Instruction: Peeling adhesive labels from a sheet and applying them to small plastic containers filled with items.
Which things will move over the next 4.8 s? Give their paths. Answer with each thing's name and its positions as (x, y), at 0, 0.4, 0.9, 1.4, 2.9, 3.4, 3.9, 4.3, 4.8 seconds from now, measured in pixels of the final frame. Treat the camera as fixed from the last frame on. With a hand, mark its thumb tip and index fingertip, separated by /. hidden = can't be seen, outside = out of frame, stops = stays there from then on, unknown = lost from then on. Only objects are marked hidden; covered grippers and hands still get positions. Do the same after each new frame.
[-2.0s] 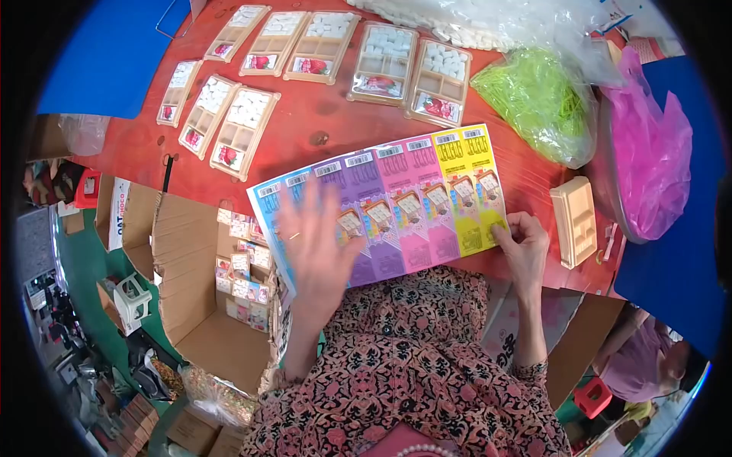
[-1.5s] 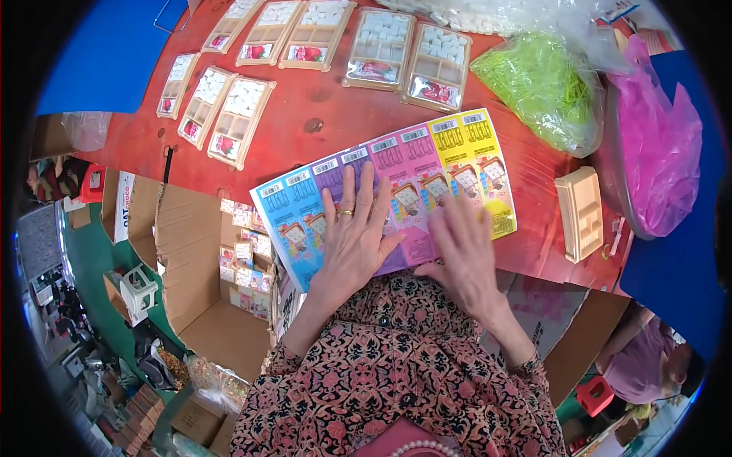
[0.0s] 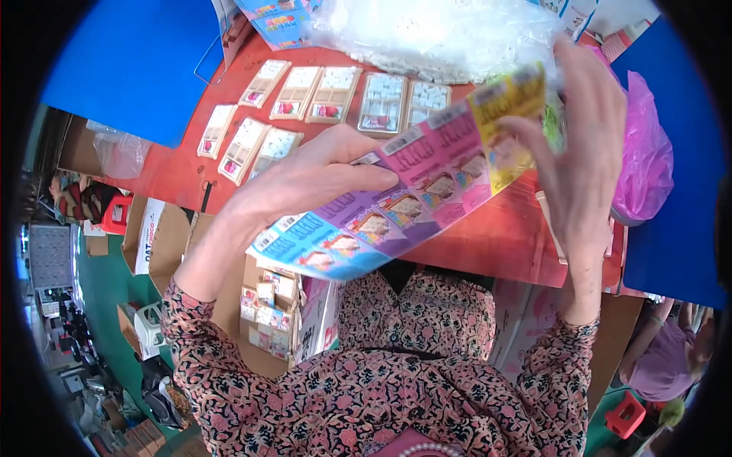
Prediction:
multicolored label sheet: (409, 185) (413, 180) (417, 164) (418, 213) (439, 242) (437, 240) (441, 243) (449, 237) (421, 218)
left hand: (394, 180)/(400, 180) (371, 169)/(388, 164) (366, 179)/(371, 160) (413, 237)/(422, 215) (392, 216)/(391, 220) (380, 213)/(385, 215) (378, 211)/(385, 212) (393, 197)/(401, 199) (376, 194)/(381, 190)
right hand: (530, 114)/(555, 40) (463, 208)/(457, 188) (462, 208)/(504, 166) (410, 259)/(423, 190) (468, 183)/(461, 200) (475, 184)/(464, 199) (495, 189)/(482, 201) (504, 183)/(490, 195) (466, 228)/(460, 220)

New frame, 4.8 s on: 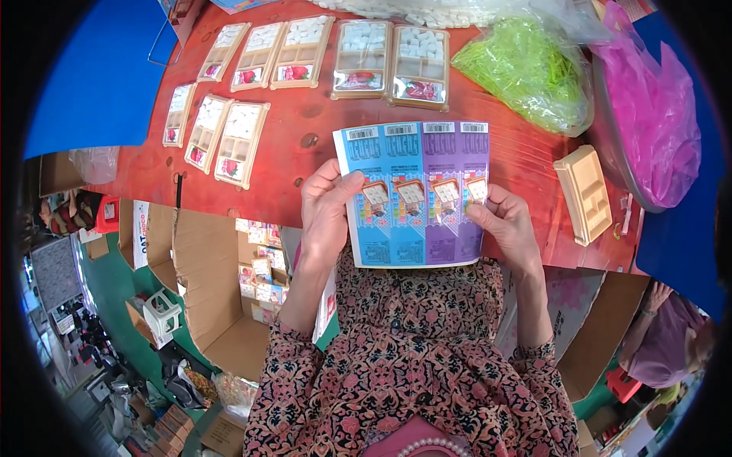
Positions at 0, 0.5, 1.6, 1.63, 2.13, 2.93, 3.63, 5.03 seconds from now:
multicolored label sheet: (416, 197) (442, 213) (450, 233) (451, 233) (438, 246) (471, 228) (497, 203) (523, 218)
left hand: (359, 172)/(365, 165) (370, 173)/(387, 168) (385, 232)/(389, 224) (385, 234)/(389, 225) (381, 235)/(386, 226) (412, 187)/(415, 187) (418, 199)/(437, 200) (468, 245)/(483, 233)
right hand: (470, 205)/(462, 194) (500, 207)/(491, 200) (519, 222)/(526, 176) (517, 225)/(522, 180) (497, 220)/(510, 205) (517, 164)/(527, 147) (455, 214)/(464, 189) (489, 253)/(490, 240)

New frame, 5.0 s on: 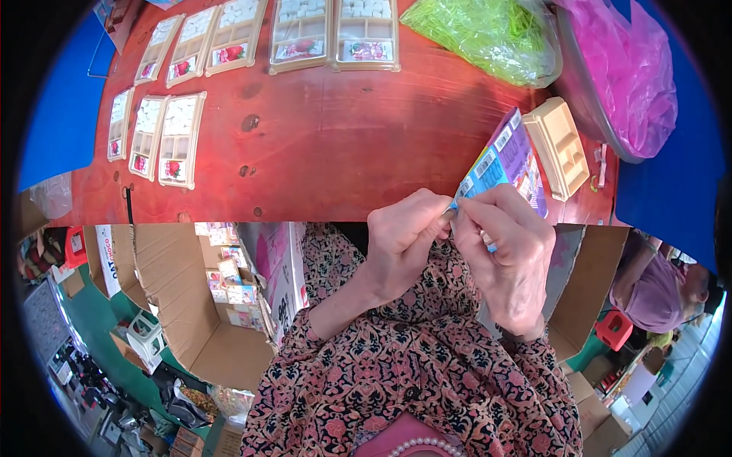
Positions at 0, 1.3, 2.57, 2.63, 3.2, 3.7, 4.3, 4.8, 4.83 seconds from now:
multicolored label sheet: (501, 177) (506, 181) (505, 186) (506, 186) (480, 164) (487, 164) stops
blue adhesive label strip: hidden hidden hidden hidden (532, 196) (614, 266) (541, 212) (487, 183) (475, 182)
beige plastic container of white candies: (366, 31) (366, 31) (366, 31) (366, 31) (366, 31) (366, 31) (360, 33) (318, 154) (319, 154)
left hand: (442, 213)/(457, 197) (455, 217)/(459, 213) (453, 217)/(457, 224) (454, 216)/(459, 222) (401, 162)/(420, 173) (407, 109)/(400, 113) (391, 66)/(384, 22) (345, 179)/(319, 125) (347, 186)/(318, 127)
right hand: (467, 219)/(466, 205) (470, 213)/(472, 210) (474, 211)/(476, 211) (473, 210)/(478, 211) (581, 209)/(573, 188) (663, 273)/(668, 253) (598, 217)/(594, 180) (531, 160)/(510, 160) (516, 155)/(497, 160)

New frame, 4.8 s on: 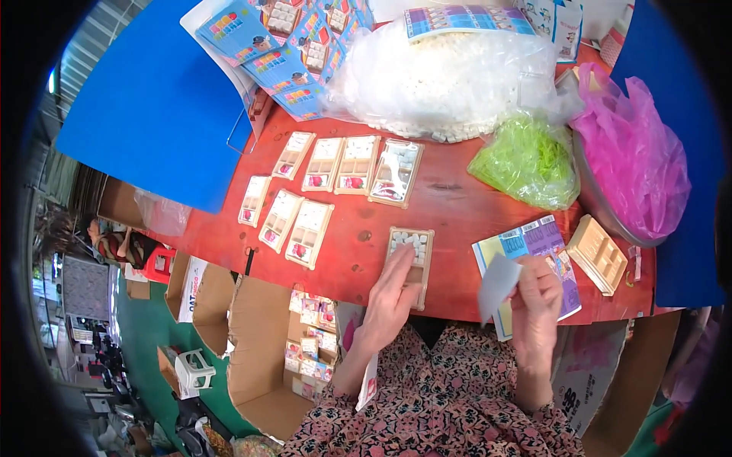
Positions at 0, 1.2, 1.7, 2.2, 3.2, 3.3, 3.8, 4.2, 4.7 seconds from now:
blue adhesive label strip: (499, 286) (398, 295) (399, 283) (401, 277) (403, 276) (403, 278) (382, 317) (380, 318) (391, 334)
beige plastic container of white candies: (408, 266) (407, 267) (407, 267) (407, 267) (408, 269) (407, 270) (383, 305) (374, 306) (376, 331)
left hand: (424, 290)/(410, 248) (366, 280)/(365, 269) (371, 276)/(358, 260) (375, 270)/(360, 255) (381, 272)/(365, 254) (380, 276)/(363, 258) (368, 324)/(358, 310) (369, 331)/(363, 312) (363, 349)/(363, 328)
right hand: (525, 266)/(514, 271) (434, 304)/(442, 277) (435, 288)/(446, 266) (436, 280)/(448, 260) (433, 276)/(448, 257) (431, 278)/(446, 260) (407, 307)/(416, 291) (403, 308)/(421, 288) (403, 346)/(404, 328)

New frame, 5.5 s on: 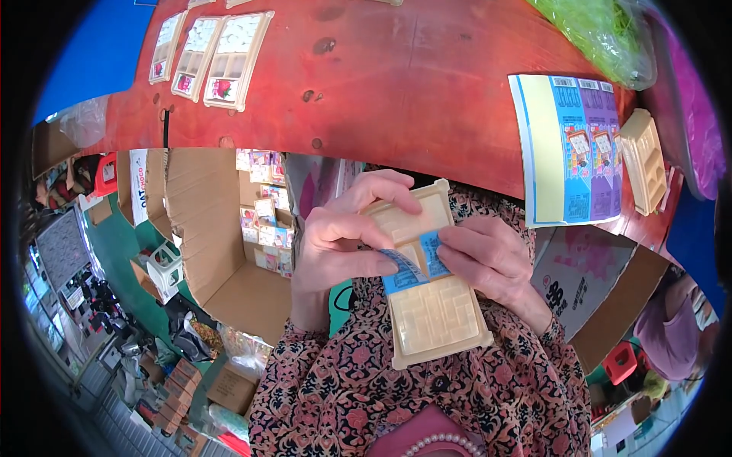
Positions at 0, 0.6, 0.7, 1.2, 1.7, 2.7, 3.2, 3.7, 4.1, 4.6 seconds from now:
blue adhesive label strip: (416, 263) (421, 258) (418, 259) (425, 240) (415, 245) (419, 239) (409, 232) (417, 241) (268, 228) (256, 194)
beige plastic container of white candies: (426, 274) (430, 258) (426, 261) (430, 244) (426, 247) (420, 244) (417, 251) (429, 272) (262, 228) (253, 194)
left hand: (393, 284)/(394, 261) (423, 254)/(413, 239) (421, 251)/(410, 235) (417, 246)/(404, 218) (404, 237)/(392, 231) (426, 221)/(403, 210) (415, 271)/(415, 230) (407, 276)/(412, 231) (253, 238)/(255, 222) (254, 223)/(254, 217)
right hand: (445, 263)/(442, 250) (455, 260)/(448, 245) (450, 262)/(442, 247) (458, 249)/(453, 228) (448, 245)/(439, 232) (450, 244)/(442, 231) (449, 250)/(438, 224) (429, 246)/(425, 222) (393, 254)/(395, 241) (427, 234)/(427, 221)

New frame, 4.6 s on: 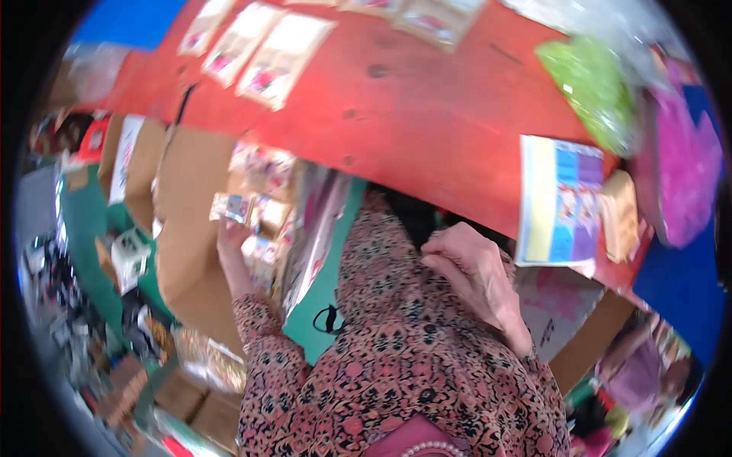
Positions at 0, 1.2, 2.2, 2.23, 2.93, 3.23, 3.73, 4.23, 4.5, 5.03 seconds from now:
multicolored label sheet: (560, 203) (536, 202) (588, 208) (588, 206) (584, 210) (584, 208) (580, 206) stops
left hand: (229, 237)/(229, 230) (502, 177)/(502, 165) (561, 231)/(566, 225) (561, 232)/(566, 225) (563, 245)/(567, 234) (566, 240)/(568, 233) (558, 236)/(563, 228) (554, 229)/(559, 221) stops
right hand: (430, 267)/(431, 255) (512, 309)/(533, 252) (567, 238)/(590, 214) (565, 237)/(586, 213) (577, 245)/(588, 226) (574, 244)/(589, 222) (576, 234)/(575, 217) (569, 232)/(578, 211) (567, 237)/(576, 214) (573, 217)/(571, 211)

